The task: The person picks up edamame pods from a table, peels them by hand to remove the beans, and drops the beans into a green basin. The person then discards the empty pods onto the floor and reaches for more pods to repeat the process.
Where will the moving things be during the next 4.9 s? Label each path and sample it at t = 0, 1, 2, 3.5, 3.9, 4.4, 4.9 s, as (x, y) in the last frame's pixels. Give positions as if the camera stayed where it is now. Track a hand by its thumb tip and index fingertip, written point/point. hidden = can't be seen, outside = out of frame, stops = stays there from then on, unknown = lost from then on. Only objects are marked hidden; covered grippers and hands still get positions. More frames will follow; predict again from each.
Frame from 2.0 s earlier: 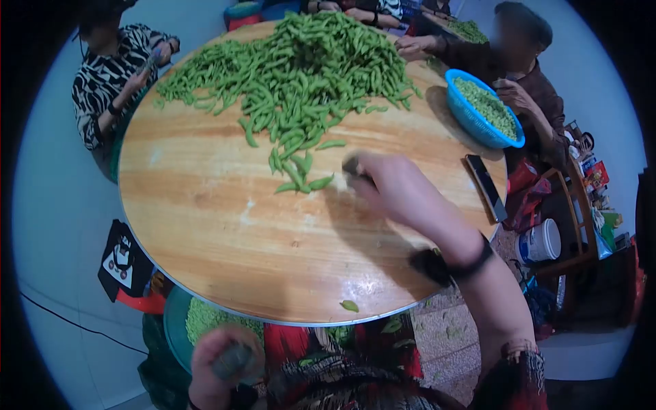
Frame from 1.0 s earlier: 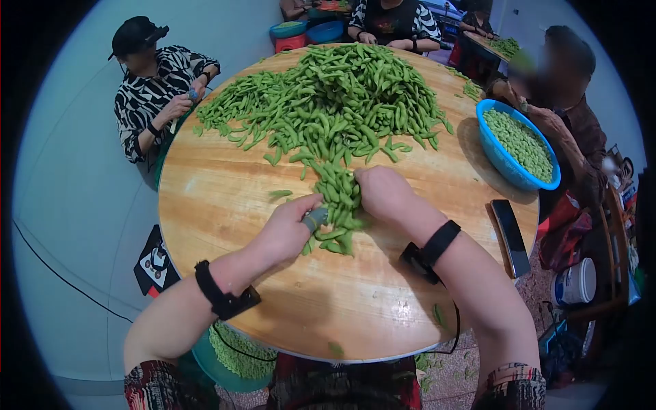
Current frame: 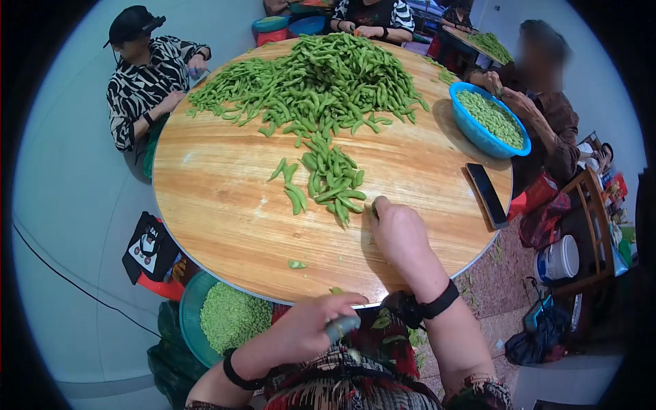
green edamame pod: hidden (338, 285) (323, 267) hidden hidden hidden hidden
green edamame pod: hidden hidden hidden hidden (338, 237) (321, 255) (328, 248)
left hand: (350, 327)/(367, 302) (333, 289)/(333, 276) (313, 269)/(311, 255) (324, 298)/(334, 287) (329, 256)/(332, 236) (325, 260)/(326, 257) (336, 265)/(331, 245)
right hand: (374, 216)/(386, 216) (345, 270)/(340, 278) (337, 269)/(330, 280) (357, 221)/(364, 216) (353, 253)/(354, 248) (347, 268)/(341, 280) (351, 258)/(345, 269)

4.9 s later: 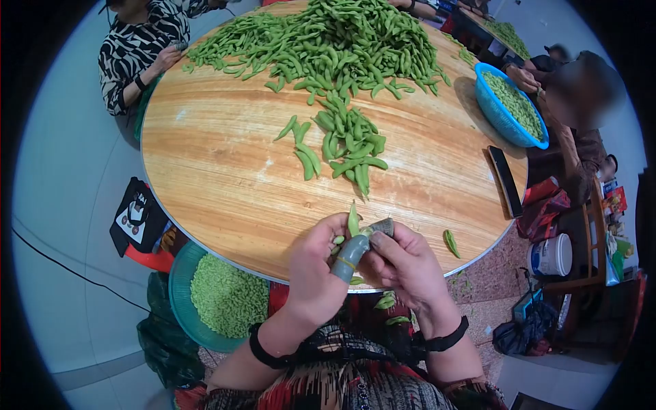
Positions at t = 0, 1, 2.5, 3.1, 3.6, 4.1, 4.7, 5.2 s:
green edamame pod: (354, 223) (348, 219) (384, 272) stops
green edamame pod: hidden hidden (375, 166) (344, 217) (345, 207) (358, 212) (367, 212) (377, 228)
left hand: (359, 244)/(354, 220) (355, 215)/(353, 207) (359, 258)/(371, 231) (351, 224)/(351, 223) (358, 224)/(350, 204) (346, 236)/(355, 195) (358, 237)/(368, 210) (356, 249)/(363, 223)
right hand: (378, 236)/(370, 249) (386, 228)/(383, 245) (388, 183)/(393, 181) (375, 243)/(372, 260) (369, 220)/(368, 229) (365, 216)/(369, 212) (377, 203)/(373, 207) (393, 206)/(388, 216)

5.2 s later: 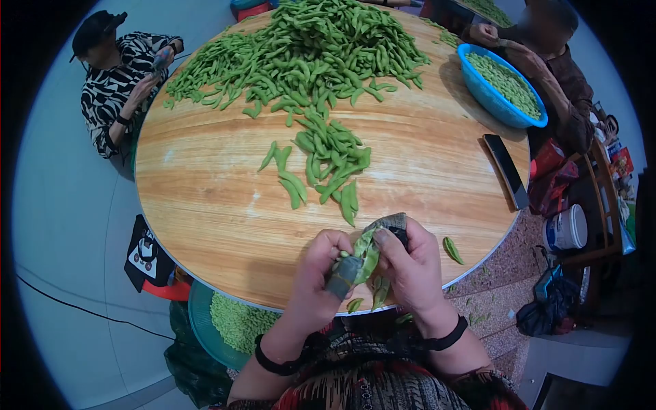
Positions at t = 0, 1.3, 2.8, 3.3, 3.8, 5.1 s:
green edamame pod: (366, 254) (374, 289) hidden hidden hidden hidden
green edamame pod: hidden (343, 200) (329, 237) (311, 243) hidden hidden
left hand: (348, 277)/(350, 252) (320, 253)/(324, 231) (338, 247)/(331, 225) (299, 248)/(305, 223) (342, 295)/(347, 274) (343, 251)/(339, 234)
right hand: (378, 231)/(374, 241) (355, 215)/(368, 203) (352, 238)/(350, 246) (366, 246)/(363, 237) (355, 241)/(364, 234) (345, 252)/(342, 265)

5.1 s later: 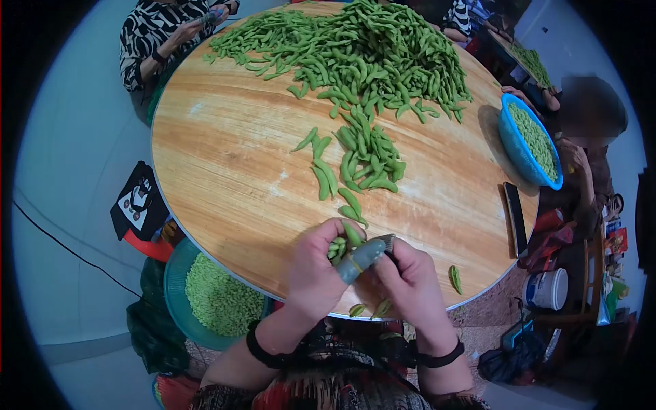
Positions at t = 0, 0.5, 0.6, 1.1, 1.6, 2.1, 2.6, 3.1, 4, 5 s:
green edamame pod: (353, 236) (367, 243) (368, 254) (366, 264) (387, 296) hidden hidden hidden hidden hidden
green edamame pod: (353, 215) (353, 215) (353, 215) (353, 215) (350, 214) (333, 262) (369, 257) (373, 253) hidden hidden
green edamame pod: (351, 200) (351, 200) (351, 200) (351, 200) (351, 200) (351, 200) (351, 200) (351, 200) (351, 200) (351, 236)
small cluster of edamame pods: (320, 164) (320, 164) (320, 164) (320, 164) (320, 164) (320, 164) (320, 164) (320, 164) (330, 191) (331, 194)
left hand: (371, 253)/(371, 236) (365, 254)/(373, 220) (364, 260)/(373, 224) (358, 267)/(365, 250) (194, 282)/(194, 274) (319, 287)/(339, 266) (357, 262)/(365, 242) (369, 271)/(377, 257) (368, 318)/(399, 308) (359, 255)/(364, 237)
right hand: (374, 255)/(365, 267) (389, 233)/(383, 234) (379, 240)/(371, 241) (386, 241)/(382, 240) (367, 231)/(379, 225) (352, 288)/(361, 287) (393, 260)/(384, 282) (382, 265)/(373, 279) (349, 174)/(356, 172) (397, 247)/(392, 254)

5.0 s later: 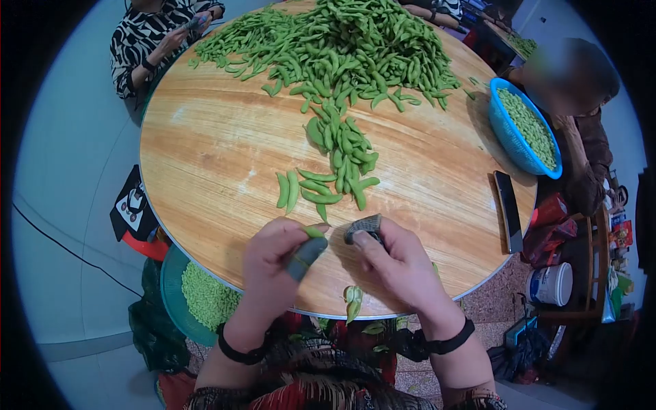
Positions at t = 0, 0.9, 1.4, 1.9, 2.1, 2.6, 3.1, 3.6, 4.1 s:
green edamame pod: (313, 232) (314, 243) (310, 260) hidden hidden hidden hidden hidden hidden
green edamame pod: (321, 198) (321, 198) (317, 198) (337, 244) (331, 258) (332, 256) (327, 224) (335, 234) (346, 273)
left hand: (318, 250)/(321, 231) (332, 259)/(329, 241) (304, 261)/(319, 242) (315, 257)/(327, 244) (318, 251)/(330, 248) (329, 259)/(334, 248) (333, 250)/(332, 223) (326, 257)/(338, 218) (329, 276)/(347, 234)
right hand: (354, 243)/(353, 249) (331, 262)/(329, 277) (338, 203)/(348, 197) (351, 266)/(354, 262) (349, 276)/(337, 281) (351, 267)/(345, 280) (346, 239)/(340, 251) (339, 243)/(345, 234) (355, 238)/(352, 243)

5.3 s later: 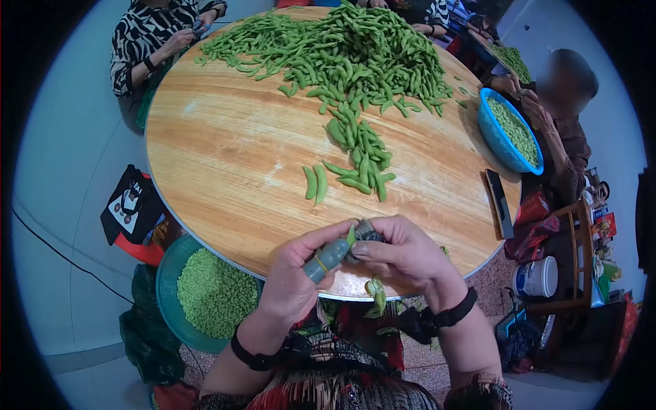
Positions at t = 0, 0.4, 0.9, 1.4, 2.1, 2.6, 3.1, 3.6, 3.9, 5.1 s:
short green edamame pod: (351, 237) (366, 254) (360, 237) hidden hidden hidden hidden hidden hidden hidden
green edamame pod: (354, 184) (354, 184) (354, 184) (352, 207) (361, 242) (359, 230) (359, 239) (362, 245) (356, 241) (363, 254)
left hand: (335, 248)/(342, 222) (354, 245)/(351, 235) (365, 259)/(369, 237) (373, 276)/(380, 258) (359, 247)/(363, 237) (363, 240)/(361, 229) (360, 250)/(364, 241) (365, 248)/(371, 242) (357, 246)/(360, 246) (358, 243)/(367, 235)
right hand: (352, 251)/(354, 256) (379, 252)/(383, 272) (372, 250)/(370, 261) (369, 220)/(380, 213) (382, 260)/(379, 275) (384, 251)/(373, 264) (382, 251)/(370, 261) (391, 254)/(380, 263) (383, 262)/(373, 274) (373, 254)/(375, 251)

